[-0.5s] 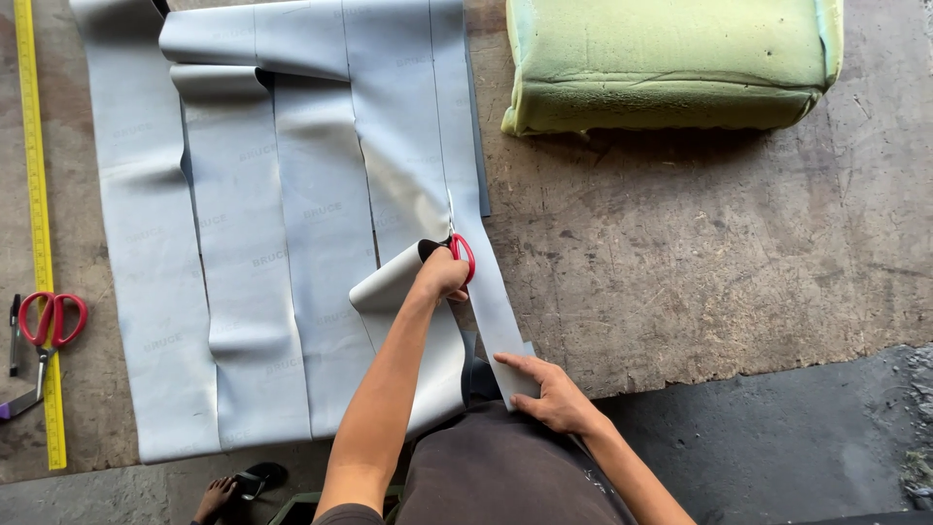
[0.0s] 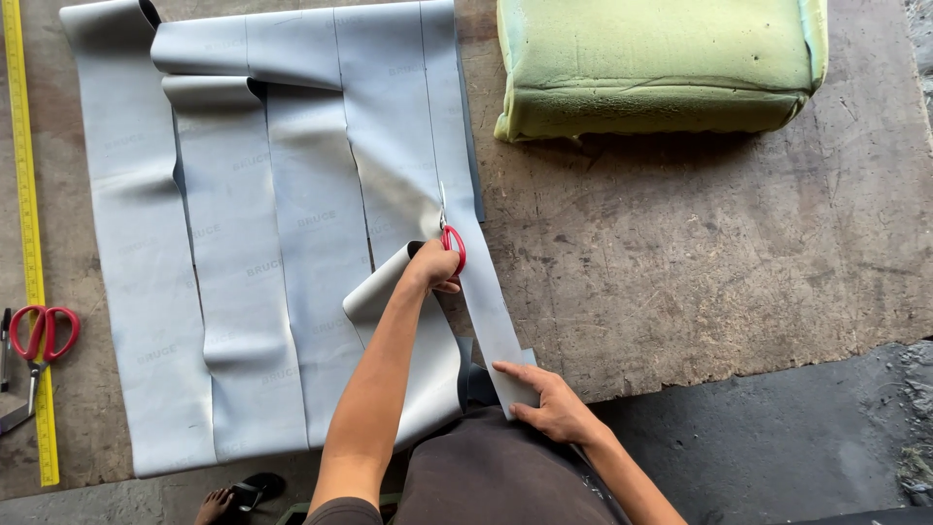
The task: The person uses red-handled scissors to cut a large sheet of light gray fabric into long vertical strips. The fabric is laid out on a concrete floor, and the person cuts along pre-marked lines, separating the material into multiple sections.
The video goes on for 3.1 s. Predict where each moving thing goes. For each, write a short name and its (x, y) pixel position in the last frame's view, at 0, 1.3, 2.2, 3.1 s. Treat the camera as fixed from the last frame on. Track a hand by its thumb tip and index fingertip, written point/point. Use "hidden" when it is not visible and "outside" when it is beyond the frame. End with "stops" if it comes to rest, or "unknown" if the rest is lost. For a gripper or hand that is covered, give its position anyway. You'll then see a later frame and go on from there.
red-handled scissors: (450, 241) (445, 224) (440, 211) (450, 349)
left hand: (452, 267)/(457, 265) (445, 249)/(450, 248) (444, 239)/(446, 234) (469, 356)/(451, 345)
right hand: (515, 410)/(494, 364) (521, 420)/(495, 374) (525, 425)/(495, 383) (500, 413)/(492, 376)

